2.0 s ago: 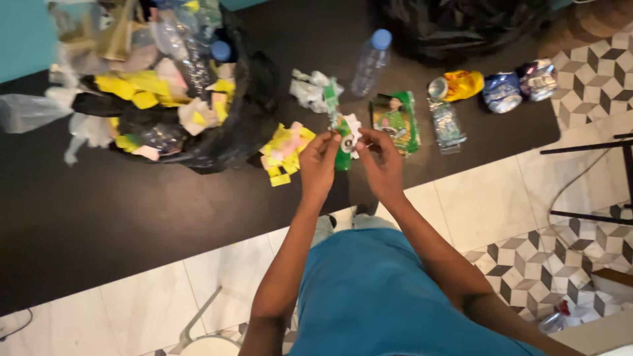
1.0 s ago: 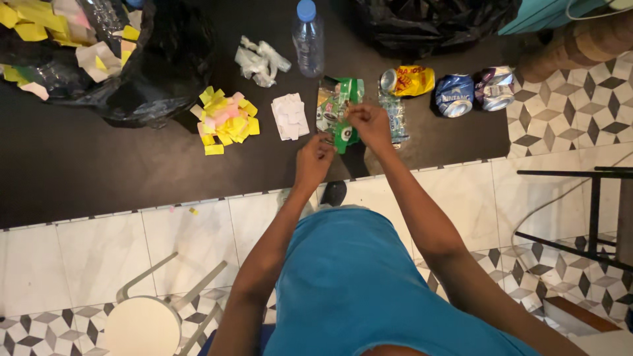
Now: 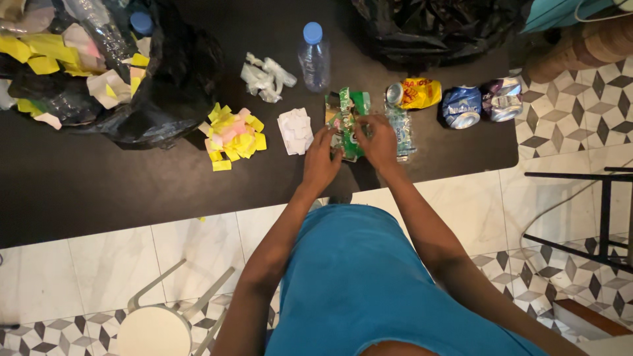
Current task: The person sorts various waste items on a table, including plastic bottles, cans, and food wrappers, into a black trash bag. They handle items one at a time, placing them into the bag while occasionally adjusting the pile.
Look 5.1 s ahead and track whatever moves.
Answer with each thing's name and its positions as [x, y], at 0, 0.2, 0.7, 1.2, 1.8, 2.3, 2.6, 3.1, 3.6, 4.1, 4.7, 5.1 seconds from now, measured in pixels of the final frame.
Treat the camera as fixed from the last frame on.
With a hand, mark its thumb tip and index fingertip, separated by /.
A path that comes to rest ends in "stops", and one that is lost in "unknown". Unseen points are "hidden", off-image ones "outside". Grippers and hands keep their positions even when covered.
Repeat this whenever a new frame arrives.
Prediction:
small green wrapper: [347, 131] [347, 130] [344, 130] [345, 131] [347, 130] [314, 114] stops
left hand: [340, 151]/[335, 129] [338, 150]/[333, 127] [337, 145]/[330, 125] [337, 143]/[328, 125] [339, 144]/[328, 126] [311, 143]/[295, 118] [279, 152]/[257, 128] [165, 139]/[130, 115] outside [10, 31]/outside [16, 34]/outside [8, 44]/outside
right hand: [356, 127]/[359, 121] [355, 129]/[359, 122] [344, 125]/[353, 116] [346, 122]/[350, 121] [354, 121]/[357, 118] [334, 127]/[334, 107] [303, 139]/[304, 117] [202, 116]/[197, 92] [12, 14]/outside outside outside outside

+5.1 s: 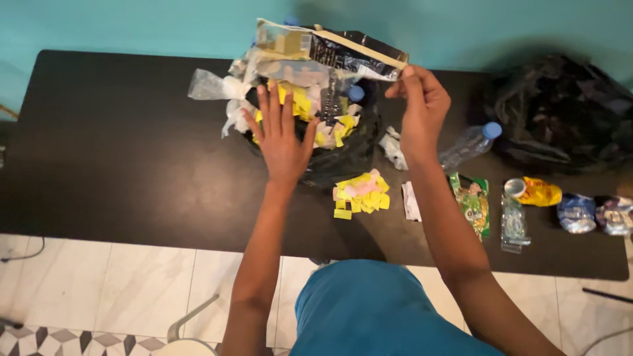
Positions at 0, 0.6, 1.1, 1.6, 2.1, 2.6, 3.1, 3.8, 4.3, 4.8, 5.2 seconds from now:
small black wrapper with gold stripe: [357, 55] [458, 175] [526, 232] [525, 247] [527, 242] [516, 229] [510, 227] [507, 227] [508, 227] [492, 211] [492, 211]
left hand: [316, 118]/[287, 90] [462, 181]/[460, 148] [521, 228]/[514, 212] [522, 257]/[507, 239] [519, 261]/[513, 243] [510, 245]/[506, 227] [506, 241]/[497, 217] [509, 238]/[498, 215] [513, 240]/[500, 217] [519, 243]/[507, 216] [463, 241]/[446, 216]
right hand: [410, 71]/[399, 71] [490, 168]/[482, 169] [565, 217]/[550, 217] [544, 240]/[539, 233] [538, 248]/[539, 242] [523, 230]/[527, 223] [531, 238]/[538, 229] [535, 241]/[540, 232] [542, 241]/[543, 231] [549, 239]/[552, 227] [493, 231]/[495, 217]

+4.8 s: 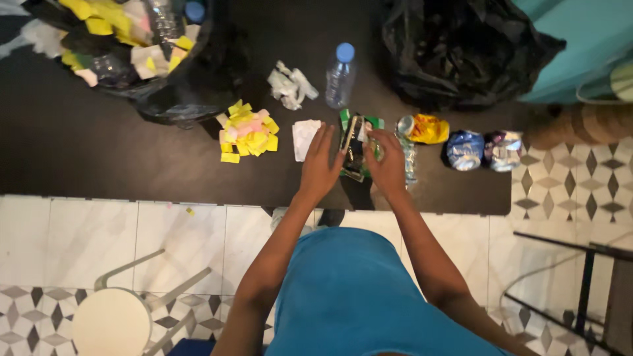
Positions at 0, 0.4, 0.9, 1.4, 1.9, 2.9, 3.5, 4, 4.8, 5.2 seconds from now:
large black, red and gold pouch: hidden hidden outside outside outside outside [116, 2] [165, 36] [256, 125] [276, 149]
left hand: [342, 153]/[330, 127] [267, 153]/[245, 130] [134, 117]/[94, 92] [42, 28]/outside [68, 22]/outside [88, 31]/outside [69, 21]/[86, 24] [104, 59]/[98, 45] [218, 132]/[234, 122] [265, 147]/[267, 140]
right hand: [367, 146]/[370, 133] [297, 141]/[299, 127] [182, 85]/[176, 66] outside outside outside outside [227, 33]/[223, 23] [318, 165]/[304, 149] [313, 223]/[315, 175]

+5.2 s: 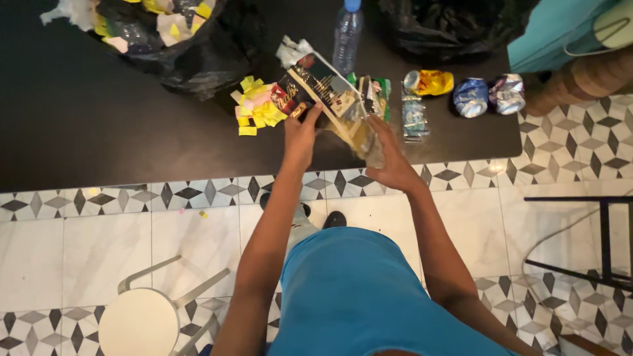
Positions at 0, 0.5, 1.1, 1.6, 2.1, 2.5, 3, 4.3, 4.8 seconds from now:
large black, red and gold pouch: [328, 107] [347, 127] [348, 145] [348, 149] [346, 144] [366, 123] [375, 105] [387, 99] [390, 93]
left hand: [319, 105]/[318, 101] [344, 131]/[338, 121] [342, 154]/[339, 147] [340, 158]/[338, 160] [338, 141]/[335, 145] [353, 118]/[351, 118] [360, 105]/[356, 101] [385, 113]/[380, 90] [392, 106]/[383, 81]
right hand: [369, 169]/[369, 121] [370, 159]/[367, 140] [379, 173]/[376, 149] [367, 154]/[364, 148] [367, 146]/[365, 150] [388, 126]/[386, 130] [395, 107]/[399, 100] [393, 115]/[394, 92] [410, 102]/[409, 81]

